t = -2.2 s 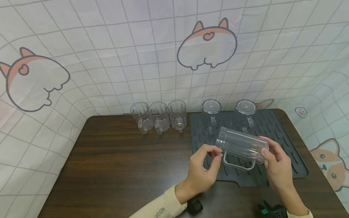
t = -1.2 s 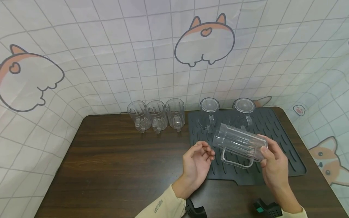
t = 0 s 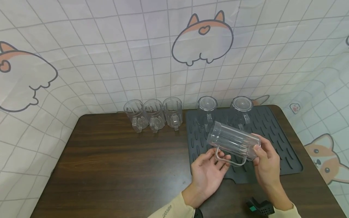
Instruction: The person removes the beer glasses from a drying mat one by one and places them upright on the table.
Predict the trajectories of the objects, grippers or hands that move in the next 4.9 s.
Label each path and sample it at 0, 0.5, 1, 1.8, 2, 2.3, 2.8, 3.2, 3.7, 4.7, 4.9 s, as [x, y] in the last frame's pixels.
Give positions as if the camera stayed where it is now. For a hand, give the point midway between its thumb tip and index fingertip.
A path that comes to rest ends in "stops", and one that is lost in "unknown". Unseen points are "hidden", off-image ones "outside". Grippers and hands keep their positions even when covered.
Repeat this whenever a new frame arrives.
clear beer glass with handle: [234, 141] [232, 142] [232, 142] [232, 143] [232, 143] [231, 142] [227, 140] [223, 139] [215, 137] [198, 143] [192, 143]
left hand: [212, 150] [213, 151] [213, 154] [213, 149] [213, 149] [212, 149] [208, 146] [204, 145] [196, 144] [188, 152] [183, 152]
right hand: [248, 138] [247, 138] [247, 138] [247, 139] [247, 139] [246, 139] [245, 137] [255, 137] [270, 139] [271, 152] [270, 154]

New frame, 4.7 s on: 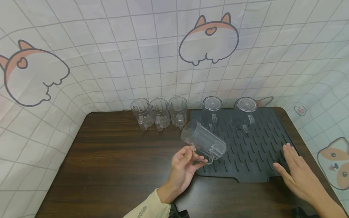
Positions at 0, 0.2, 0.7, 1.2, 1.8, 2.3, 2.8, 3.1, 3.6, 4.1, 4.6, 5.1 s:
clear beer glass with handle: [203, 140] [198, 141] [181, 140] [168, 139] [154, 140] [144, 137] [141, 137] [139, 136] [137, 137] stops
left hand: [193, 149] [188, 149] [174, 147] [165, 147] [152, 149] [143, 147] [140, 147] [139, 147] [138, 147] [137, 146] [136, 144] [131, 142]
right hand: [275, 152] [274, 155] [271, 160] [274, 162] [277, 160] [276, 160] unknown

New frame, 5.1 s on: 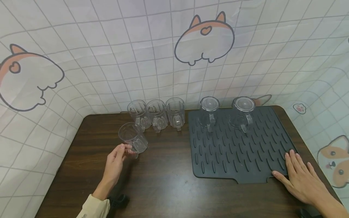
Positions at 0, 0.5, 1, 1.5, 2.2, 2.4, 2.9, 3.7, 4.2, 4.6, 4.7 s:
left hand: [129, 145] [121, 142] [120, 136] [134, 133] [167, 130] [174, 130] [191, 127] [217, 127] [230, 128] [236, 128] [236, 128]

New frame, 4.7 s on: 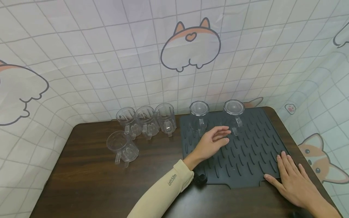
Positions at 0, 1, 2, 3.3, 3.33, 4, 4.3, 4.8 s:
clear beer glass with handle: [232, 116] [232, 116] [234, 116] [236, 118] [237, 118] [239, 122] [241, 125] [245, 129]
left hand: [226, 133] [234, 131] [240, 128] [238, 130] [238, 131] [238, 136] [239, 139] [240, 144]

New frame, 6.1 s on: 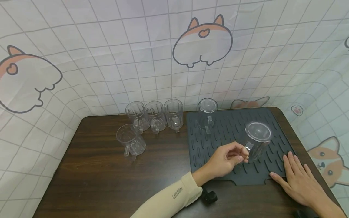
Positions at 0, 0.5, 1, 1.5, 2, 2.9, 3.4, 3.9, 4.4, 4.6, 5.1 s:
clear beer glass with handle: [255, 142] [256, 145] [252, 150] [245, 148] [238, 142] [230, 146] [229, 148] [223, 149] [221, 151] stops
left hand: [242, 154] [239, 157] [237, 162] [231, 161] [225, 159] [222, 162] [224, 168] [219, 169] [219, 172] stops
right hand: [274, 161] [274, 161] [281, 159] [283, 150] [279, 140] [271, 141] [263, 142] [250, 141] [242, 144] [240, 145] [235, 150]

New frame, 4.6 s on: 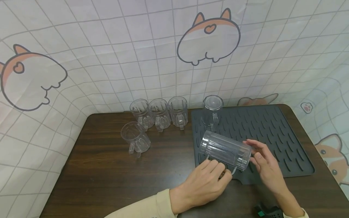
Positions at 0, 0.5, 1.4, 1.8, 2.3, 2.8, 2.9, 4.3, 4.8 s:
clear beer glass with handle: [226, 151] [225, 152] [225, 153] [230, 149] [231, 145] [233, 144] [232, 144] [222, 142] [218, 144]
left hand: [224, 171] [225, 172] [225, 172] [216, 165] [202, 154] [200, 152] stops
right hand: [246, 144] [240, 149] [238, 150] [244, 147] [246, 145] [247, 144] [247, 143] [236, 142] [234, 143]

